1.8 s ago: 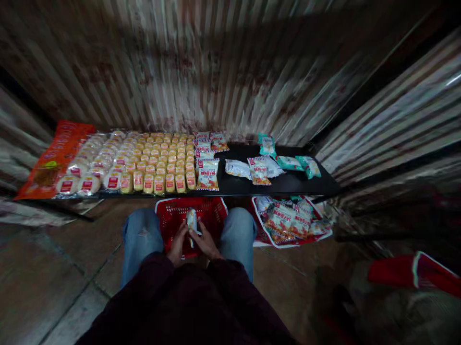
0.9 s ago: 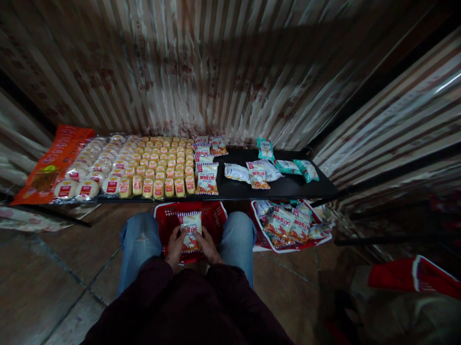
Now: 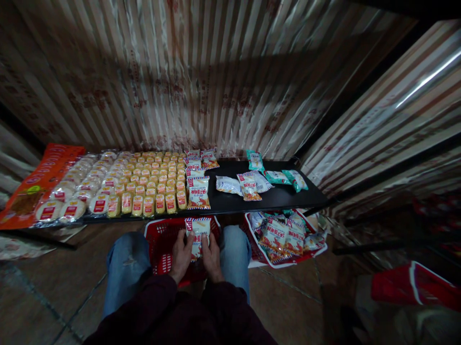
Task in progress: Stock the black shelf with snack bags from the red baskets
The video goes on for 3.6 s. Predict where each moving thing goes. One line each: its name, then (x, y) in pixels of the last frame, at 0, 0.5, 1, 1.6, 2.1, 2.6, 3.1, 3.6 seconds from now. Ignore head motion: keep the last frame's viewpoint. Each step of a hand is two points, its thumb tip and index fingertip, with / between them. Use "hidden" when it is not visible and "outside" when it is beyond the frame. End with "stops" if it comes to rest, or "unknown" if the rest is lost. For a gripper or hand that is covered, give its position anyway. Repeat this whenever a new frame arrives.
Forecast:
white snack bag with striped edges: (197, 237) (213, 213) (223, 190) (225, 179) (224, 166) (219, 158) (214, 160) (211, 162)
left hand: (192, 232)/(192, 233) (209, 209)/(208, 210) (219, 189)/(216, 185) (224, 186)/(218, 173) (225, 173)/(220, 162) (217, 160)/(216, 155) (212, 159)/(214, 157) unknown
right hand: (204, 235)/(202, 235) (220, 212)/(216, 212) (229, 189)/(226, 191) (231, 175)/(227, 180) (228, 161)/(226, 167) (223, 158)/(223, 157) (218, 161)/(220, 158) (216, 163)/(219, 160)

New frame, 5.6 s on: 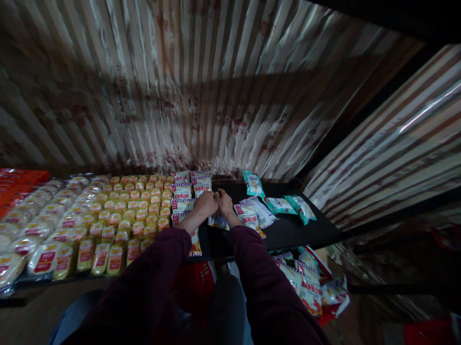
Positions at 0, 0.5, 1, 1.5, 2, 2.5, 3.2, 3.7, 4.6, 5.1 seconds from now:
white snack bag with striped edges: (220, 220) (220, 220) (226, 230) (222, 243) (218, 255) (211, 262) (185, 316) (172, 309) (164, 312) (168, 310)
left hand: (214, 200)/(216, 198) (223, 233)/(224, 223) (225, 255)/(226, 238) (212, 270)/(221, 254) (208, 273)/(216, 264) (192, 268)/(200, 261) (165, 310)/(171, 291) (156, 337)/(158, 305) (150, 336)/(149, 333) (152, 339)/(145, 327)
right hand: (217, 193)/(217, 189) (224, 214)/(220, 206) (229, 231)/(226, 222) (223, 263)/(220, 238) (224, 271)/(216, 248) (211, 281)/(206, 257) (178, 304)/(172, 312) (179, 290)/(173, 307) (167, 306)/(161, 313) (173, 301)/(166, 308)

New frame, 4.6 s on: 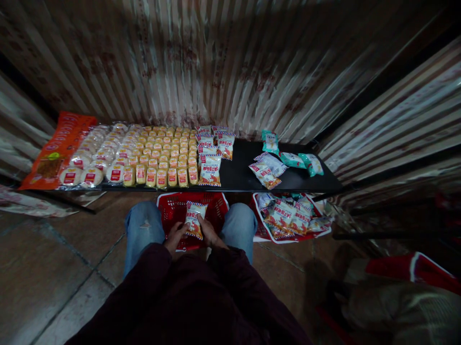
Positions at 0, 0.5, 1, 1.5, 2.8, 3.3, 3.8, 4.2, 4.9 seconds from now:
white snack bag with striped edges: (194, 219) (196, 220) (192, 219) (184, 221) (192, 215) (189, 220) (194, 222) (194, 223) (202, 216)
left hand: (190, 223)/(187, 225) (190, 227)/(184, 223) (188, 224)/(187, 219) (188, 223)/(185, 221) (186, 223)/(188, 219) (186, 220)/(186, 220) (193, 226)/(189, 222) (192, 216)/(190, 215) (201, 215)/(197, 210)
right hand: (198, 213)/(193, 219) (201, 213)/(196, 218) (196, 217)/(192, 218) (193, 222)/(190, 219) unknown

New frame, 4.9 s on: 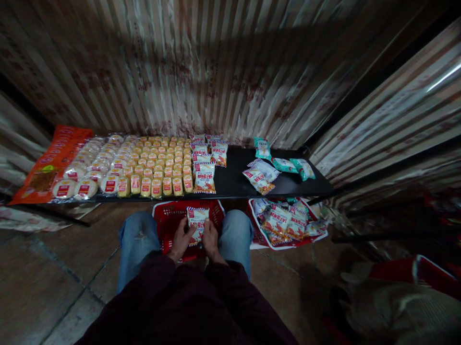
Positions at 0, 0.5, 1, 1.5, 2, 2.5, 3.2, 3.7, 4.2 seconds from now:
white snack bag with striped edges: (197, 224) (204, 217) (222, 202) (232, 187) (232, 177) (231, 168) (226, 163) stops
left hand: (196, 224)/(192, 218) (201, 216)/(196, 209) (216, 208)/(212, 198) (223, 205)/(224, 192) (226, 196)/(227, 182) (230, 190)/(226, 177) (231, 187)/(226, 172) stops
right hand: (208, 220)/(200, 225) (214, 216)/(208, 215) (231, 203)/(226, 201) (241, 188)/(240, 189) (240, 178)/(239, 179) (239, 170)/(238, 171) (233, 164)/(233, 164) (231, 165)/(230, 165) (230, 161)/(231, 159)

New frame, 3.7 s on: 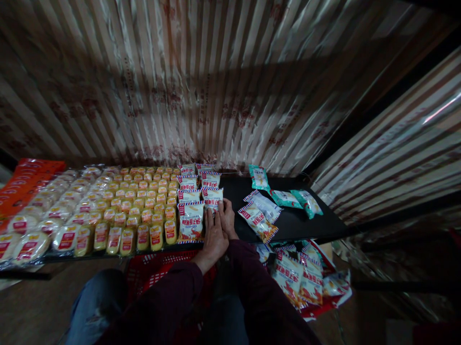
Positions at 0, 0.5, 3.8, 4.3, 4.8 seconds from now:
white snack bag with striped edges: hidden hidden (147, 324) outside (152, 340)
left hand: (221, 234)/(216, 212) (221, 234)/(215, 212) (158, 294)/(157, 287) (160, 314)/(160, 295) (157, 310)/(158, 297)
right hand: (221, 202)/(221, 200) (220, 198)/(222, 193) (166, 296)/(172, 284) (173, 292)/(172, 289) (179, 288)/(177, 287)

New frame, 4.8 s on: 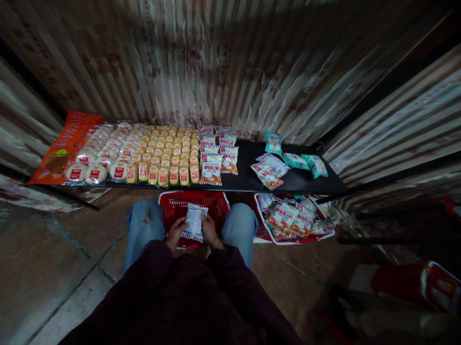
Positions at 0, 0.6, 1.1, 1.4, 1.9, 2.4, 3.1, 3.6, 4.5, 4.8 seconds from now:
white snack bag with striped edges: (194, 221) (197, 223) (192, 215) (188, 219) (186, 219) (187, 229) (189, 216) (191, 223) (197, 217) (201, 213)

